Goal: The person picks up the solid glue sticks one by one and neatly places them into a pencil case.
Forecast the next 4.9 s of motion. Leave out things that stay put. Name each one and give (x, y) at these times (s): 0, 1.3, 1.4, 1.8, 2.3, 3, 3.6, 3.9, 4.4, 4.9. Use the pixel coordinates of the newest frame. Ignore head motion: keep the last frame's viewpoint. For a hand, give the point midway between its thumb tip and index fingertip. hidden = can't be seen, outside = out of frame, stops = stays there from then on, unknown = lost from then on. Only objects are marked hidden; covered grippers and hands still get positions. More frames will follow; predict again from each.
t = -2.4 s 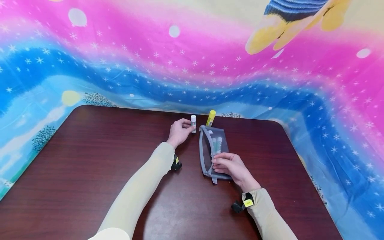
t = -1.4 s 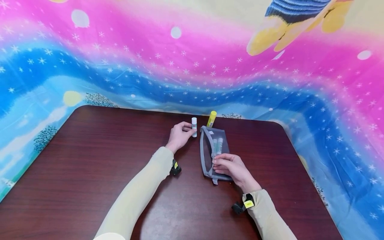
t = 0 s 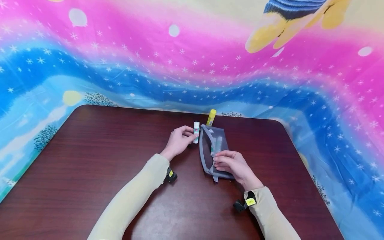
white glue stick: (196, 133) (203, 143) (203, 144) (205, 145) (213, 147) stops
left hand: (198, 134) (205, 144) (205, 144) (207, 145) (206, 142) (199, 132) (198, 129) (199, 128) (202, 124) (203, 120)

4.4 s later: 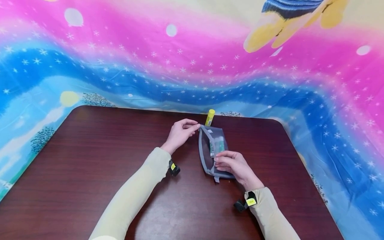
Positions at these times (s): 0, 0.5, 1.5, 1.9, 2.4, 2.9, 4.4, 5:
left hand: (201, 124) (202, 120) (210, 109) (213, 111) (213, 113) (213, 117) (216, 113) (212, 113)

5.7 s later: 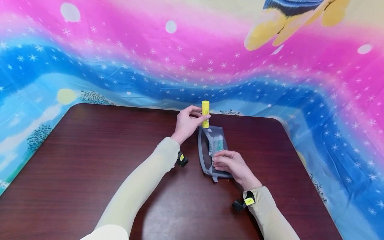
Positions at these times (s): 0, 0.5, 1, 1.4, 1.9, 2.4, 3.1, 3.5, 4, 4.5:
yellow glue stick: (205, 115) (201, 119) (197, 124) (194, 128) (194, 135) (197, 141) (201, 145) (206, 148) stops
left hand: (208, 113) (204, 118) (200, 123) (196, 127) (196, 135) (199, 140) (204, 143) stops

